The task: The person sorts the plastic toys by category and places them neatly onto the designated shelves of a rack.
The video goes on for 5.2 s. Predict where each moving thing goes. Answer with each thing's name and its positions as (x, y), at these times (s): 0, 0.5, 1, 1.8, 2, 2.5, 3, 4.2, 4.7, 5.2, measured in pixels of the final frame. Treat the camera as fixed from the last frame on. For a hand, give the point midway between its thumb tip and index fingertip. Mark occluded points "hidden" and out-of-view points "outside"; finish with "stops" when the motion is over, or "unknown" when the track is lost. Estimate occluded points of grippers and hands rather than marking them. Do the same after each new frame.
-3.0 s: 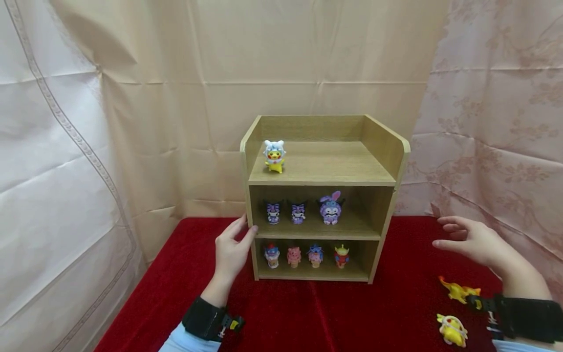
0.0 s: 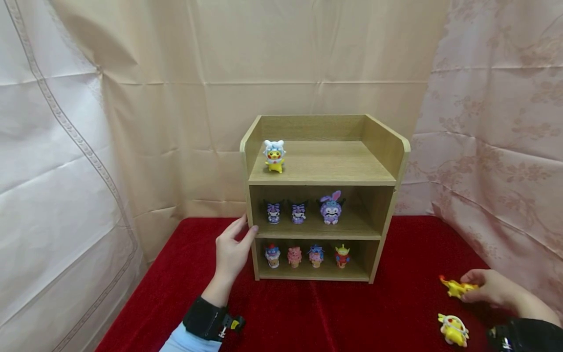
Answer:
yellow Pikachu figure with orange hood: hidden (456, 282) (455, 275) (445, 263) (442, 259) (432, 254) (421, 253) (389, 253) (373, 250) (358, 243)

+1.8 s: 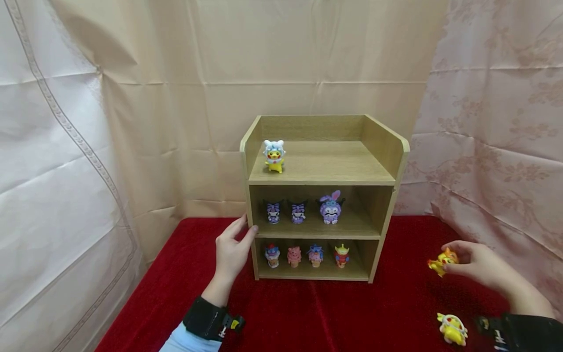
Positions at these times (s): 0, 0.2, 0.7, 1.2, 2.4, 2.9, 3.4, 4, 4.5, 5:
yellow Pikachu figure with orange hood: (444, 262) (441, 259) (431, 254) (420, 252) (388, 253) (373, 249) (357, 242) (342, 233) (338, 208) (335, 190)
right hand: (441, 260) (439, 258) (428, 252) (418, 252) (388, 252) (372, 249) (358, 243) (345, 233) (341, 212) (339, 194)

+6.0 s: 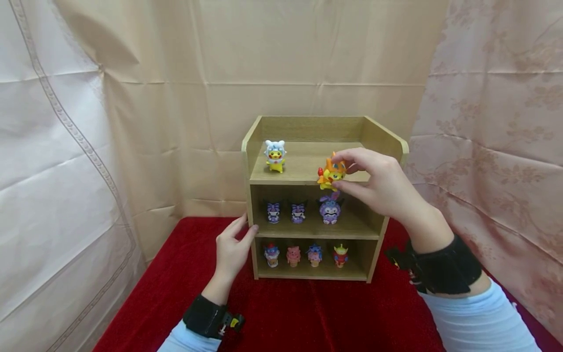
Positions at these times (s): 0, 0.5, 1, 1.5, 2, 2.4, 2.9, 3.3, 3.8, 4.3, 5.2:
yellow Pikachu figure with orange hood: (332, 173) (328, 162) (324, 155) (316, 156) (311, 156) stops
right hand: (334, 174) (329, 162) (324, 156) (313, 155) (310, 155) (308, 155) (309, 155) (316, 152) (331, 157) (346, 171) (373, 204)

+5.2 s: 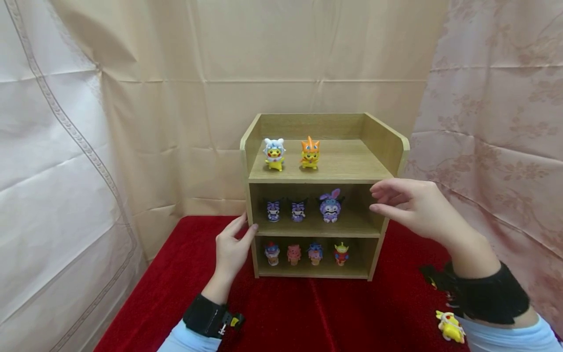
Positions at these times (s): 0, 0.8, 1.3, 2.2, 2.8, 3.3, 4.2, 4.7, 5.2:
yellow Pikachu figure with yellow-eared white hood: (450, 327) (450, 327) (450, 327) (450, 327) (450, 327) (450, 327) (450, 328) (436, 306) (421, 280)
right hand: (373, 203) (396, 238) (408, 254) (428, 283) (438, 303) (440, 311) (440, 315) (428, 296) (414, 274)

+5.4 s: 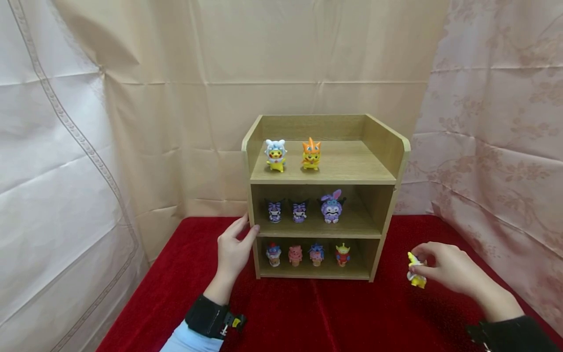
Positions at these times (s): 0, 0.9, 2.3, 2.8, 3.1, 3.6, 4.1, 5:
yellow Pikachu figure with yellow-eared white hood: (417, 271) (404, 246) (386, 222) (381, 207) (380, 199) (376, 176) (367, 161) (355, 154)
right hand: (411, 265) (404, 244) (387, 220) (382, 207) (382, 197) (376, 173) (367, 156) (351, 147)

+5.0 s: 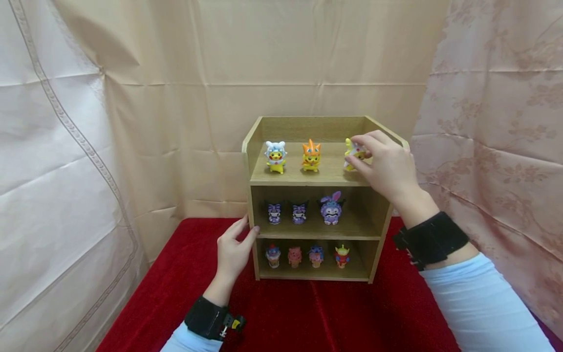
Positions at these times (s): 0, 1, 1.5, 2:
right hand: (351, 149) (343, 153) stops

